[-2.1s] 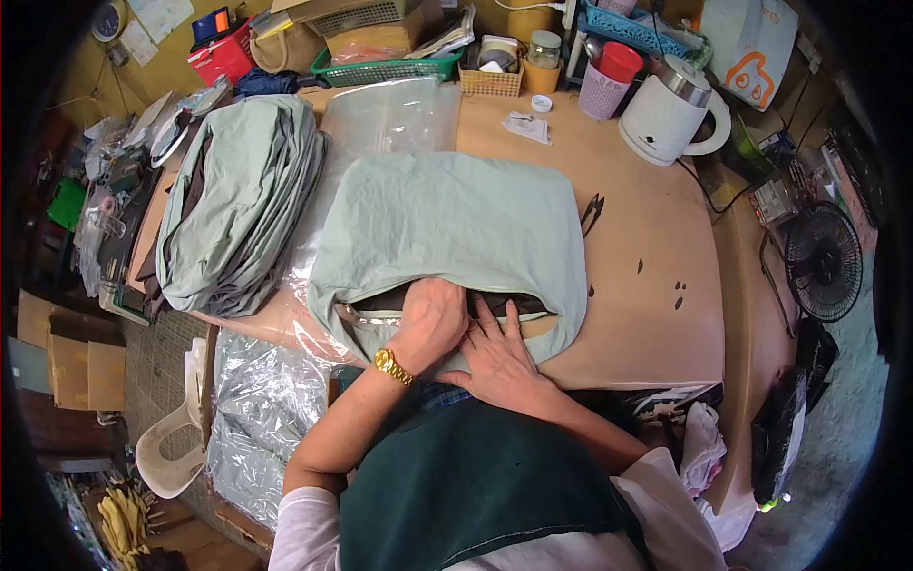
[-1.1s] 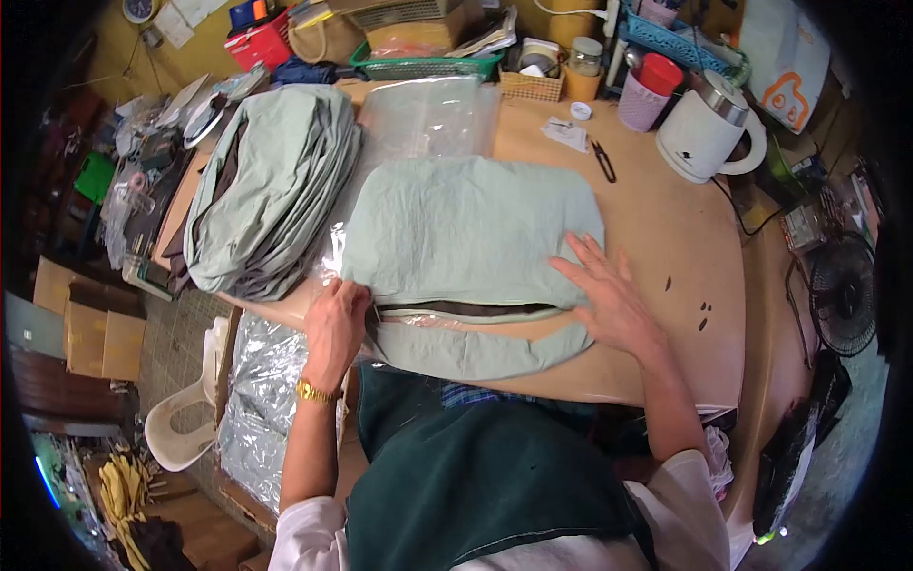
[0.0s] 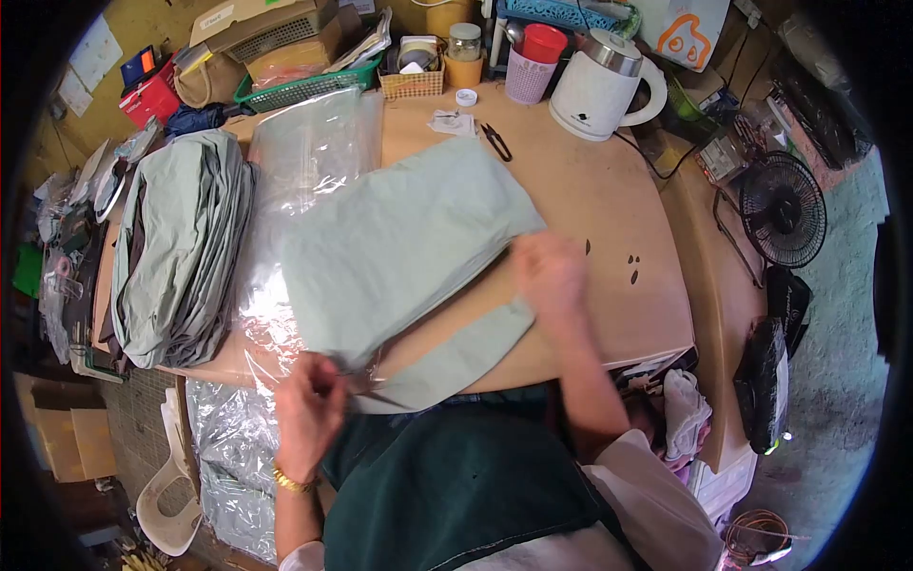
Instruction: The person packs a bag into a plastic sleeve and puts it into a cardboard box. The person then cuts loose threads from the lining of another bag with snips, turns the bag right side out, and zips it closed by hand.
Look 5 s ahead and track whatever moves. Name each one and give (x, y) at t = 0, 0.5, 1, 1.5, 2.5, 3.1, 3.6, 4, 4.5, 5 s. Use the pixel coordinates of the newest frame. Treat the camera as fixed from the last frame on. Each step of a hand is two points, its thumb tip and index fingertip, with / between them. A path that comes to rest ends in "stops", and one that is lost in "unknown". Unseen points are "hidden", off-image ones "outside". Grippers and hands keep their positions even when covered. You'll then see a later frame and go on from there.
pale green fabric shoulder bag: (407, 260) (398, 262) (392, 267) (393, 264) (385, 278) (370, 286) (366, 280) (362, 278) (357, 250) (354, 253)
left hand: (347, 382)/(334, 371) (417, 400)/(406, 360) (376, 393)/(365, 387) (417, 355)/(404, 356) (388, 376)/(375, 378) (387, 382)/(378, 386) (424, 377)/(402, 344) (433, 336)/(443, 365) (451, 258)/(452, 265) (461, 264)/(450, 288)
right hand: (511, 256)/(514, 258) (541, 309)/(532, 288) (524, 306)/(523, 301) (496, 295)/(506, 295) (535, 262)/(521, 267) (539, 271)/(518, 262) (517, 272)/(510, 295) (506, 257)/(497, 290) (464, 297)/(468, 312) (460, 282)/(459, 288)

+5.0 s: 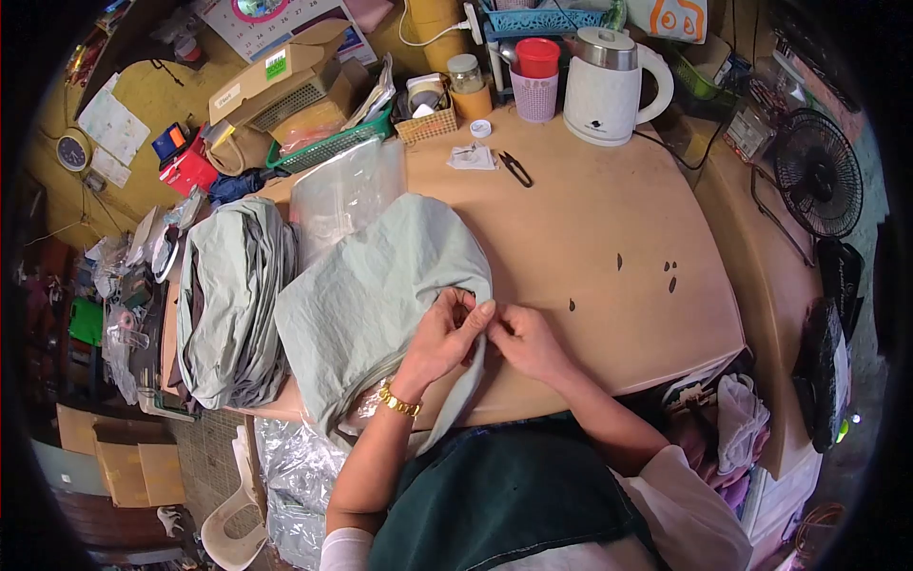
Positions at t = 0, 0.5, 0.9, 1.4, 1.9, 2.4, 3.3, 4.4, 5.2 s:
pale green fabric shoulder bag: (382, 303) (384, 311) (390, 313) (398, 304) (408, 295) (391, 306) (391, 309) (404, 300) (410, 286)
left hand: (481, 303)/(474, 325) (459, 309)/(456, 335) (464, 312)/(455, 334) (475, 386)/(458, 371) (460, 381)/(438, 382) (471, 307)/(453, 322) (468, 368)/(442, 364) (448, 350)/(434, 374) (465, 374)/(439, 372)
right hand: (485, 318)/(487, 323) (494, 302)/(501, 330) (506, 301)/(506, 322) (518, 276)/(523, 288) (505, 269)/(494, 269) (496, 305)/(492, 309) (483, 283)/(470, 292) (465, 350)/(462, 353) (485, 326)/(476, 317)

